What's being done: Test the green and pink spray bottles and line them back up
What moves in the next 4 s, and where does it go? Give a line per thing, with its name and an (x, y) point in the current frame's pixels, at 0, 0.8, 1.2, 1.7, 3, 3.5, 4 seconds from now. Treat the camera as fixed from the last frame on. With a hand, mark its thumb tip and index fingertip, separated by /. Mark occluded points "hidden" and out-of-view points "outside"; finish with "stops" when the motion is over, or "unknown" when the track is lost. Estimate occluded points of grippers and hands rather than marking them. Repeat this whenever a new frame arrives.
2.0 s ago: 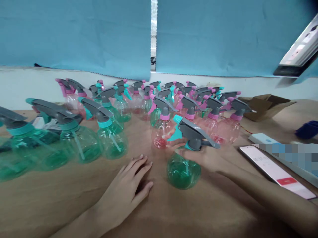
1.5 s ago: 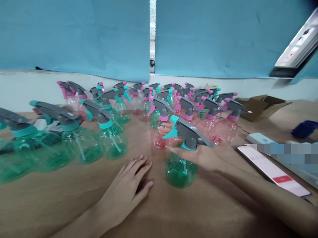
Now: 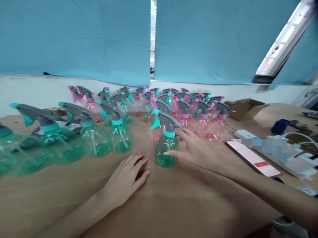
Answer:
green spray bottle: (167, 143) (146, 130) stops
pink spray bottle: (160, 127) (160, 127) (160, 127) (163, 126) (191, 154) (190, 145) (188, 144)
left hand: (148, 171)/(149, 159) (135, 176)/(140, 168) (135, 176)/(140, 168) (136, 172)/(142, 166) (187, 180)/(180, 150) (168, 170)/(171, 153) (167, 171)/(169, 156)
right hand: (167, 154)/(171, 136) (141, 137)/(150, 128) (157, 133)/(160, 126) (159, 128)/(165, 119) (187, 144)/(179, 131) (186, 138)/(189, 137) (184, 138)/(178, 133)

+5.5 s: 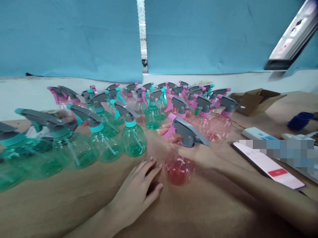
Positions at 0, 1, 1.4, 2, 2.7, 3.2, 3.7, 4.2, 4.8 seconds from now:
right hand: (171, 146)/(169, 143) (169, 148)/(169, 146) (171, 148)/(171, 144) (174, 148)/(182, 151) (176, 152)/(167, 145) (174, 151)/(168, 145) (174, 150)/(181, 151) (173, 150)/(181, 150) (172, 147)/(171, 147)

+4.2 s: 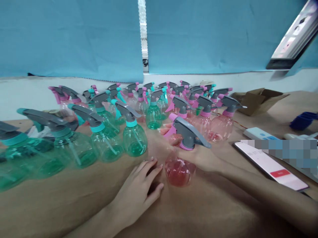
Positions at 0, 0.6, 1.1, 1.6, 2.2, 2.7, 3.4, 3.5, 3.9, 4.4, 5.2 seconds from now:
right hand: (174, 150)/(182, 150) (173, 147)/(172, 147) (173, 147)/(175, 151) (174, 148)/(172, 149) (177, 152)/(169, 147) (176, 151)/(162, 143) (176, 149)/(172, 147) (175, 149)/(172, 147) (174, 149)/(169, 145) (174, 149)/(175, 148) (177, 152)/(175, 151)

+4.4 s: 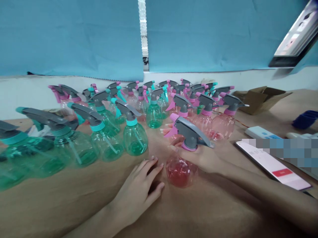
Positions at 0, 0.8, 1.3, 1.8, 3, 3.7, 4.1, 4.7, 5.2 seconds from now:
right hand: (175, 148)/(176, 148) (178, 151)/(176, 150) (177, 151)/(167, 145) (176, 147)/(175, 150) (176, 149)/(174, 148) (177, 148)/(183, 151) (179, 147)/(185, 150) (173, 143)/(174, 143) (169, 150)/(174, 142)

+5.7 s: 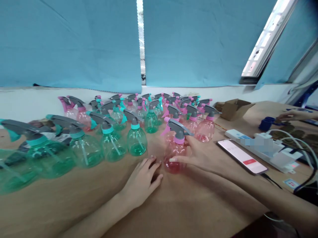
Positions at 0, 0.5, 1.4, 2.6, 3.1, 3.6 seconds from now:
pink spray bottle: (177, 149) (173, 146) (156, 131) stops
left hand: (160, 175)/(161, 164) (160, 175)/(160, 166) (159, 174)/(159, 165) (202, 191)/(205, 170) (211, 195)/(211, 172) (215, 198)/(218, 175)
right hand: (173, 159)/(177, 144) (173, 156)/(178, 140) (153, 139)/(161, 123) (176, 159)/(170, 155) (175, 159)/(170, 155) (173, 158)/(171, 151)

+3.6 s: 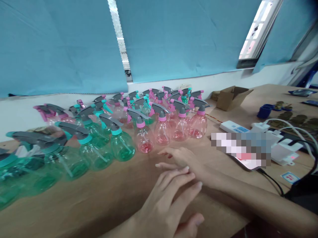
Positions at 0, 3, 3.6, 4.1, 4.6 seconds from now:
pink spray bottle: (162, 126) (168, 156) (160, 154) stops
left hand: (197, 216)/(201, 187) (153, 188)/(150, 164) (153, 190)/(153, 170) stops
right hand: (160, 163)/(159, 155) (165, 150)/(170, 152) (157, 149)/(153, 149) (156, 149)/(156, 149) (156, 149)/(157, 150)

